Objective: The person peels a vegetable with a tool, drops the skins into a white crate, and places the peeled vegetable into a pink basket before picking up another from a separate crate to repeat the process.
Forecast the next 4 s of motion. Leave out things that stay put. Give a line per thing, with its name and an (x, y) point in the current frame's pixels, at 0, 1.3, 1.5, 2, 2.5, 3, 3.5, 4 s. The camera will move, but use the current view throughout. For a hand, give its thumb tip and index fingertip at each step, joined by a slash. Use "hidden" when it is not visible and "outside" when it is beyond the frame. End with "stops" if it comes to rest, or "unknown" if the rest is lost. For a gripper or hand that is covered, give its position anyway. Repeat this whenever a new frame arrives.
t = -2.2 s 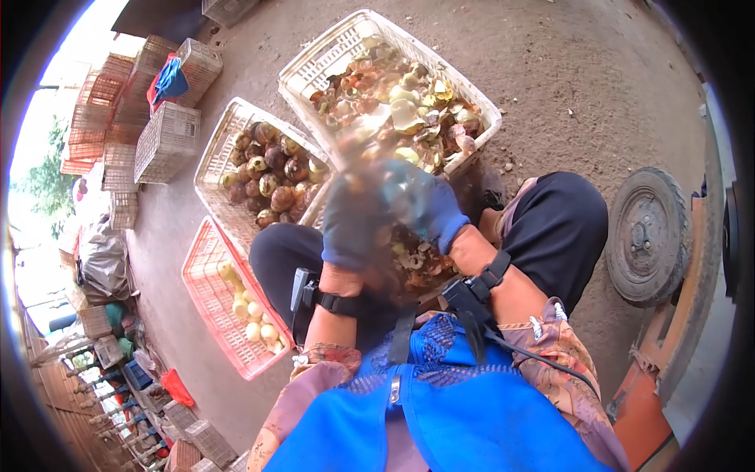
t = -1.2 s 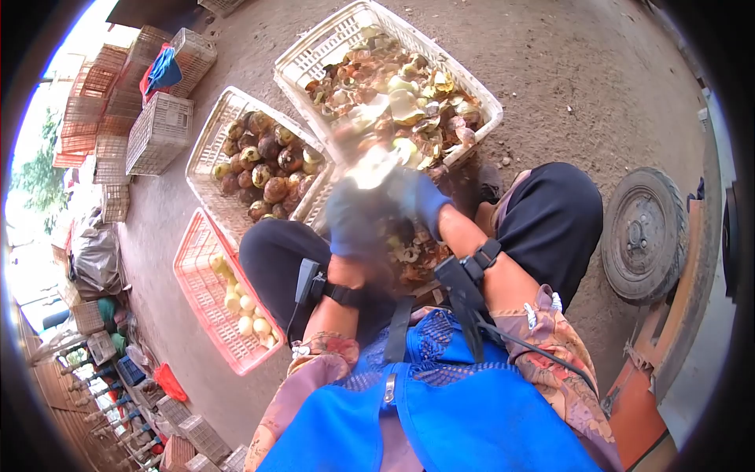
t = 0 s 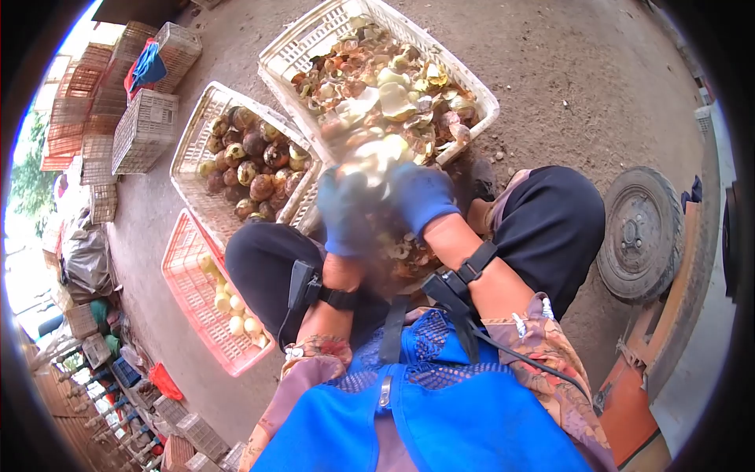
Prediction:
large onion: (370, 168) (339, 178) (343, 177) (354, 177) (344, 173) stops
small peeling knife: hidden (370, 197) (372, 195) (375, 186) (380, 193) (376, 193) (416, 143) (388, 199)
left hand: (362, 176)/(361, 171) (321, 177)/(322, 157) (343, 177)/(334, 161) (356, 170)/(353, 155) (367, 181)/(357, 170) (368, 178)/(357, 166) (349, 178)/(347, 172) (370, 184)/(359, 171)
right hand: (393, 190)/(399, 183) (378, 217)/(380, 229) (373, 214)/(372, 220) (384, 202)/(363, 222) (383, 216)/(379, 225) (385, 219)/(384, 221) (409, 174)/(421, 179) (395, 215)/(403, 213)

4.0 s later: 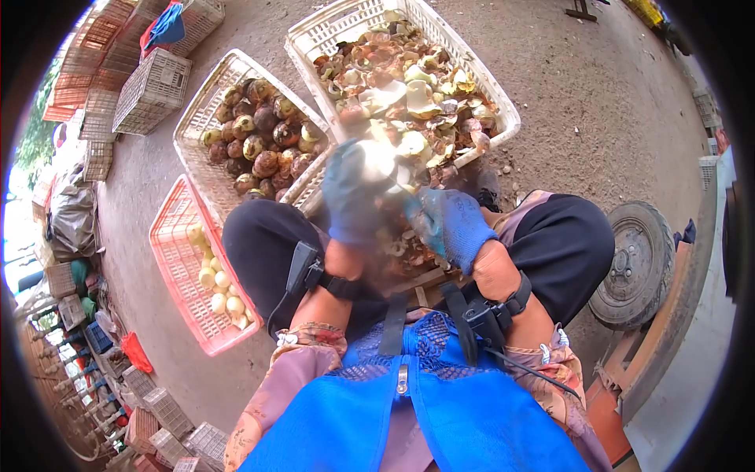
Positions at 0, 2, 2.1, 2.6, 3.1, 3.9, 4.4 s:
large onion: (374, 163) (393, 154) (398, 150) (405, 160) (392, 172) (398, 174) (400, 171)
left hand: (397, 173)/(387, 159) (407, 179)/(392, 142) (412, 178)/(390, 138) (403, 183)/(390, 147) (394, 172)/(376, 152) (408, 182)/(384, 152) (412, 191)/(385, 150)
right hand: (413, 209)/(419, 208) (422, 180)/(414, 161) (418, 178)/(412, 164) (420, 186)/(422, 190) (417, 208)/(418, 215) (430, 193)/(434, 187) (414, 179)/(410, 180)

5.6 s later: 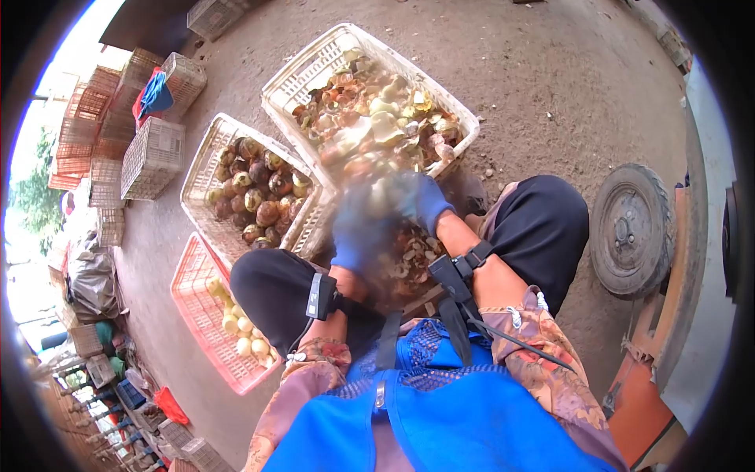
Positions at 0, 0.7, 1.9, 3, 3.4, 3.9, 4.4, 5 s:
large onion: (380, 195) (373, 196) (346, 199) (345, 208) (357, 231) (360, 230) (351, 226) (353, 219)
left hand: (391, 212)/(375, 186) (387, 214)/(360, 181) (371, 219)/(361, 199) (360, 225)/(338, 200) (379, 246)/(355, 212) (376, 247)/(353, 215) (367, 243)/(343, 214) (373, 238)/(344, 208)
right hand: (388, 188)/(387, 191) (387, 179)/(393, 175) (380, 196)/(378, 184) (376, 204)/(371, 202) (373, 228)/(374, 229) (377, 229)/(374, 220) (380, 213)/(378, 202) (372, 226)/(367, 218)

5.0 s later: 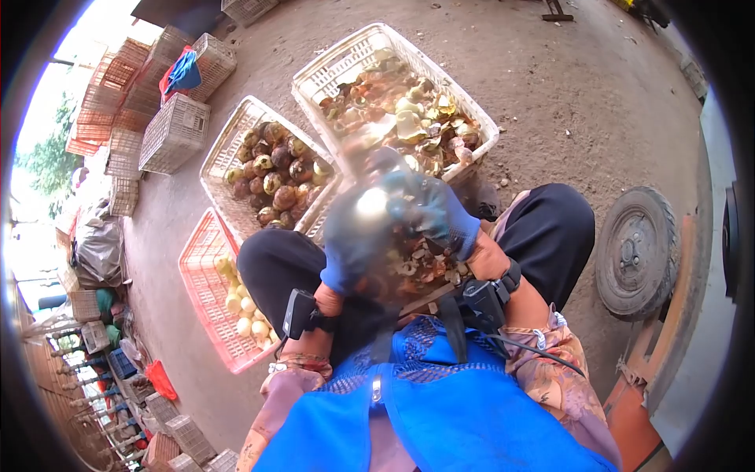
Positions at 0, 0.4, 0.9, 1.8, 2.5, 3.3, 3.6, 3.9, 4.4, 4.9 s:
large onion: (372, 204) (365, 206) (366, 204) (365, 203) (381, 207) (386, 224) (358, 204) (368, 205) (361, 211) (359, 206)
small peeling knife: hidden (417, 154) (401, 201) hidden (416, 151) hidden hidden hidden hidden hidden
left hand: (389, 225)/(364, 193) (383, 228)/(360, 195) (367, 229)/(366, 210) (368, 219)/(367, 206) (378, 225)/(375, 208) (378, 231)/(384, 202) (377, 221)/(372, 193) (379, 229)/(376, 208) (375, 214)/(367, 199) (369, 205)/(367, 192)
right hand: (390, 211)/(386, 204) (429, 175)/(421, 153) (404, 211)/(403, 194) (374, 218)/(381, 188) (415, 176)/(411, 171) (412, 168)/(410, 159) (397, 198)/(392, 173) (380, 216)/(377, 191) (393, 226)/(383, 199) (420, 197)/(419, 187)

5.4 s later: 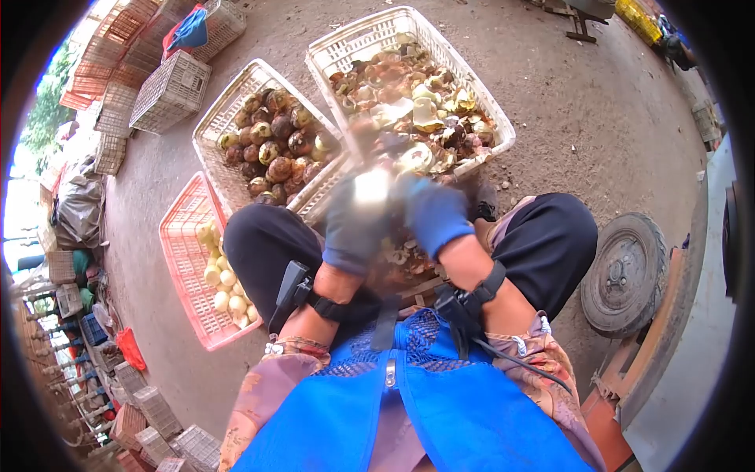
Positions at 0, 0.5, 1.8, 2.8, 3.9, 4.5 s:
large onion: (372, 190) (365, 193) hidden hidden (235, 281) (235, 281)
reddish-brown onion: (278, 169) (278, 169) (278, 169) (291, 145) (351, 201) (359, 191)
small peeling knife: hidden hidden (427, 128) (430, 142) (341, 231) hidden
left hand: (382, 193)/(382, 182) (396, 211)/(393, 190) (205, 159)/(213, 151) (278, 149)/(279, 149) (354, 210)/(341, 199) (350, 187)/(349, 180)
right hand: (416, 200)/(417, 188) (408, 199)/(409, 187) (441, 159)/(430, 138) (440, 162)/(447, 148) (362, 258)/(362, 242) (375, 221)/(376, 214)

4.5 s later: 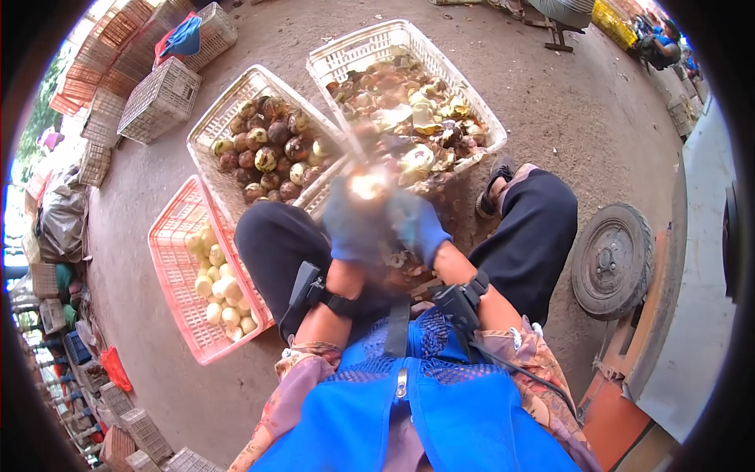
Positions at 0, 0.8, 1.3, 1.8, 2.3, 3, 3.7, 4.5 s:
reddish-brown onion: (370, 185) (372, 186) (382, 184) (397, 170) (395, 153) (409, 175) (404, 171) (383, 175)
small peeling knife: hidden hidden hidden hidden (451, 132) (428, 141) hidden hidden
left hand: (363, 180)/(358, 176) (372, 183)/(361, 179) (359, 173)/(378, 172) (372, 163)/(390, 165) (409, 167)/(403, 150) (416, 194)/(424, 176) (415, 192)/(414, 172) (384, 166)/(389, 159)
right hand: (388, 212)/(388, 206) (394, 218)/(402, 207) (400, 214)/(396, 199) (412, 191)/(415, 182) (435, 162)/(428, 156) (434, 161)/(436, 151) (409, 182)/(409, 160) (413, 189)/(407, 168)

